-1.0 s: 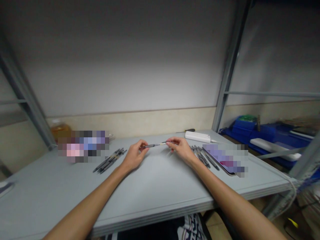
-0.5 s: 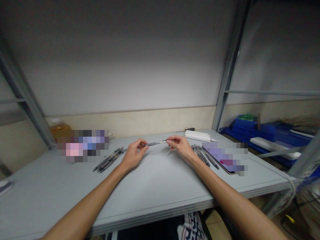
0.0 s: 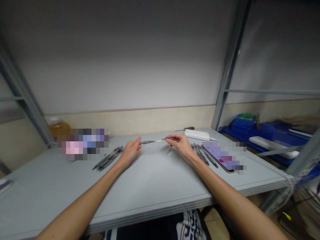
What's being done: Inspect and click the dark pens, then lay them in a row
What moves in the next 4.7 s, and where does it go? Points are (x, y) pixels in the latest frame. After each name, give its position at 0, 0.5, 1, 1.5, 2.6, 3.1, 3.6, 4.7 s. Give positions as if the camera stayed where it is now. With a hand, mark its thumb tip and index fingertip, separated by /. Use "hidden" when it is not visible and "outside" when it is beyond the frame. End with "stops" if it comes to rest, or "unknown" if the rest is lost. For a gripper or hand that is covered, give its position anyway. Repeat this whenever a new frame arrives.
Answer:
left hand: (142, 137)/(137, 150) (140, 136)/(136, 149) (142, 138)/(138, 151) (145, 140)/(143, 149) (147, 143)/(144, 143) (146, 143)/(144, 143) (147, 143)/(144, 143) (150, 143)/(149, 148)
right hand: (166, 140)/(166, 139) (169, 137)/(168, 135) (166, 140)/(165, 137) (165, 141)/(165, 139) (167, 136)/(166, 149) (167, 137)/(166, 150) (164, 140)/(164, 148) (167, 138)/(166, 141)

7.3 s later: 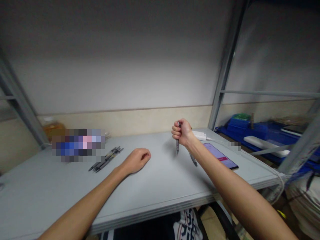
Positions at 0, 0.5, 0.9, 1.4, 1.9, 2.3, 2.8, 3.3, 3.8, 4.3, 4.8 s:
dark click pen: (178, 138) (179, 147) (184, 150) (190, 153) stops
dark click pen: (110, 159) (110, 159) (110, 159) (110, 159) (110, 159) (110, 159) (107, 162) (130, 156) (145, 155) (152, 145) (156, 150)
left hand: (149, 156)/(150, 160) (150, 156)/(150, 160) (150, 157)/(150, 161) (149, 157)/(150, 161) (143, 153)/(144, 153) (125, 151)/(127, 147) (123, 152)/(126, 147) (138, 154)/(141, 152) (154, 155)/(153, 153) (147, 148)/(149, 147) (156, 154)/(153, 154)
right hand: (177, 120)/(179, 125) (173, 140)/(169, 138) (182, 144)/(183, 142) (186, 149)/(185, 144) (187, 149)/(184, 144) (172, 147)/(172, 143) (163, 152)/(161, 150) (161, 154)/(158, 153) (153, 155)/(156, 159) (156, 148)/(157, 142) (159, 152)/(161, 153)

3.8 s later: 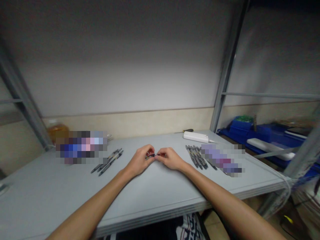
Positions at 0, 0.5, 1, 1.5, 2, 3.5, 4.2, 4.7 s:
dark click pen: (147, 157) (154, 147) (158, 153) (158, 155) (157, 152) (158, 145) (155, 144) (155, 144)
left hand: (156, 157)/(155, 155) (149, 150)/(151, 149) (158, 156)/(155, 156) (158, 156)/(156, 161) (152, 149)/(151, 155) (146, 145)/(145, 148) (143, 141)/(144, 150) (143, 141)/(142, 151)
right hand: (155, 157)/(158, 161) (158, 151)/(159, 145) (161, 154)/(163, 156) (161, 151)/(162, 154) (164, 152)/(166, 153) (162, 149)/(162, 146) (165, 144)/(164, 141) (166, 143)/(164, 141)

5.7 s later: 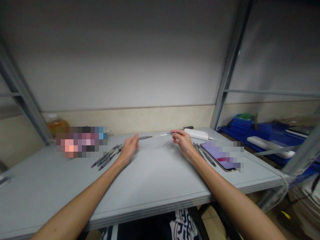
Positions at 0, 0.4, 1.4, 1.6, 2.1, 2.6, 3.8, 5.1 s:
dark click pen: (155, 136) (155, 139) (155, 140) (156, 140) (155, 140) (158, 144) (161, 143) (176, 137)
left hand: (139, 134)/(135, 144) (142, 136)/(138, 145) (145, 139)/(143, 143) (146, 140)/(144, 143) (146, 140)/(144, 142) (147, 143)/(145, 143) (153, 151)/(154, 149) (150, 154)/(150, 157)
right hand: (173, 134)/(171, 133) (167, 139)/(165, 136) (164, 140)/(162, 140) (166, 136)/(166, 146) (164, 139)/(162, 144) (164, 145)/(165, 149) (170, 133)/(170, 135) (175, 118)/(178, 126)

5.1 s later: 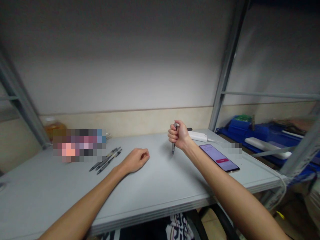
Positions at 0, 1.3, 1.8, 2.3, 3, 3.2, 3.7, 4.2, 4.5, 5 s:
dark click pen: (174, 139) (172, 140) (184, 152) (187, 155) stops
left hand: (149, 156)/(149, 160) (149, 157)/(148, 161) (149, 157)/(148, 161) (149, 158)/(147, 162) (149, 158)/(147, 162) (149, 158)/(147, 162) (149, 158)/(148, 162) (133, 152)/(135, 147) (123, 151)/(125, 146) (119, 151)/(122, 147)
right hand: (174, 120)/(177, 129) (172, 128)/(167, 129) (178, 147)/(179, 142) (184, 149)/(182, 145) (185, 150)/(182, 145) (185, 150)/(181, 145) (185, 150)/(181, 146) (172, 151)/(170, 149) (165, 153)/(164, 153) (164, 154)/(163, 154)

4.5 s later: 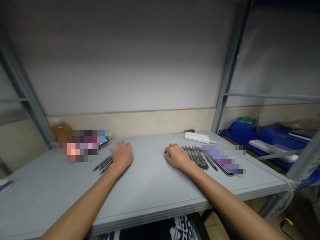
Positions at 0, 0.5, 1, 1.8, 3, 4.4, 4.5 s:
dark click pen: (107, 167) (109, 161) (124, 154) (156, 153) (153, 153) (159, 150) (159, 151)
small bunch of dark pens: (105, 162) (105, 163) (122, 155) stops
left hand: (126, 152)/(128, 146) (122, 152)/(125, 148) (127, 151)/(128, 150) (155, 154)/(158, 156) (156, 155)/(150, 152) (152, 151)/(152, 150) (151, 151)/(151, 153)
right hand: (167, 155)/(166, 154) (166, 155)/(165, 155) (166, 156)/(164, 156) (159, 156)/(156, 150) (159, 155)/(163, 162) (161, 153)/(163, 156) (161, 154)/(162, 156)

